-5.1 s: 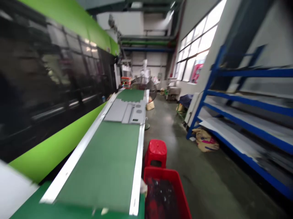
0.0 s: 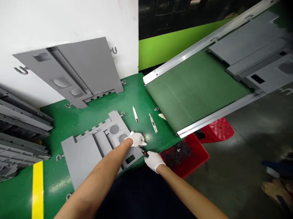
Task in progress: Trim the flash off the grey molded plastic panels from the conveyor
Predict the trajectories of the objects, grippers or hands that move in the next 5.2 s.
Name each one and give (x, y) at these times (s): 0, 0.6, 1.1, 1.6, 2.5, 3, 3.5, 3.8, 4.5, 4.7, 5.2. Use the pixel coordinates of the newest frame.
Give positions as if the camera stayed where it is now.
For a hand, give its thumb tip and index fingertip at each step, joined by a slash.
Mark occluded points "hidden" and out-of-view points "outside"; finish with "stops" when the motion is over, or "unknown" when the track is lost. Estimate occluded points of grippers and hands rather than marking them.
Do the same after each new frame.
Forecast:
grey molded plastic panel: (98, 152) (99, 150) hidden hidden (104, 144) (103, 150) (102, 157) (100, 154) stops
black and red cutting pliers: (145, 153) (144, 151) (144, 151) (144, 151) (152, 159) (155, 159) (130, 135) (123, 129) stops
right hand: (146, 157)/(147, 158) (146, 155)/(148, 156) (146, 155)/(147, 156) (145, 155)/(147, 156) (151, 160)/(152, 163) (154, 162)/(155, 164) (127, 136)/(131, 143) (121, 129)/(125, 136) stops

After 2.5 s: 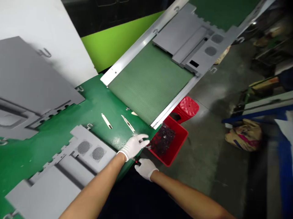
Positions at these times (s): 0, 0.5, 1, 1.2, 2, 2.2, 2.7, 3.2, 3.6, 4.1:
grey molded plastic panel: (64, 179) (67, 186) (70, 193) (67, 191) stops
black and red cutting pliers: (137, 162) (140, 161) (106, 149) (96, 144) (95, 144) (96, 144) (94, 144) stops
right hand: (136, 165)/(139, 166) (139, 165)/(141, 166) (101, 152)/(110, 156) (92, 146)/(102, 152) (91, 147)/(101, 151) (91, 147)/(101, 151) (90, 146)/(101, 151) stops

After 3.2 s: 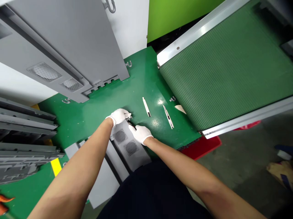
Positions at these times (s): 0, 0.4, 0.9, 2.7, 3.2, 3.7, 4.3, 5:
grey molded plastic panel: (111, 161) (110, 161) (110, 161) hidden (108, 151) (112, 158) (116, 158) (117, 160)
black and red cutting pliers: (131, 125) (131, 124) (131, 123) hidden (165, 148) (155, 141) stops
right hand: (130, 125)/(135, 132) (129, 124)/(135, 131) (129, 124)/(135, 130) (165, 151)/(165, 156) (165, 148)/(168, 158) (155, 145)/(158, 147) stops

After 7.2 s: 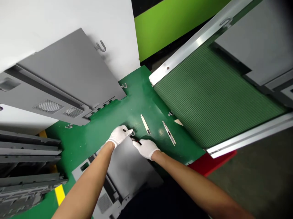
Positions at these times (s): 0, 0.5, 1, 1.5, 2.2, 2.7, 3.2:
grey molded plastic panel: (118, 179) (117, 190) (120, 199) (118, 198) (117, 194) outside outside
black and red cutting pliers: (136, 141) (134, 143) (134, 143) (132, 142) (132, 142) (160, 158) (156, 155)
left hand: (133, 130)/(127, 134) (128, 131)/(123, 137) (129, 133)/(123, 139) (127, 132)/(123, 139) (125, 130)/(123, 136) unknown
right hand: (134, 142)/(140, 147) (132, 145)/(139, 149) (133, 146)/(140, 150) (131, 145)/(138, 148) (130, 144)/(138, 149) (149, 144)/(156, 142) unknown

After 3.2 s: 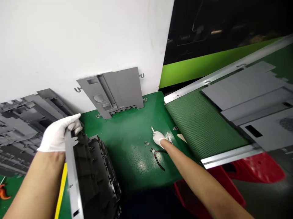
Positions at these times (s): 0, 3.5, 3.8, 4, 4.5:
grey molded plastic panel: (89, 179) (84, 211) (71, 209) (66, 203) (68, 199)
cream utility knife: hidden hidden hidden (86, 164) (69, 138)
left hand: (82, 115)/(68, 128) (70, 123)/(67, 130) (60, 135)/(64, 133) (57, 140)/(65, 131) (53, 126)/(63, 137)

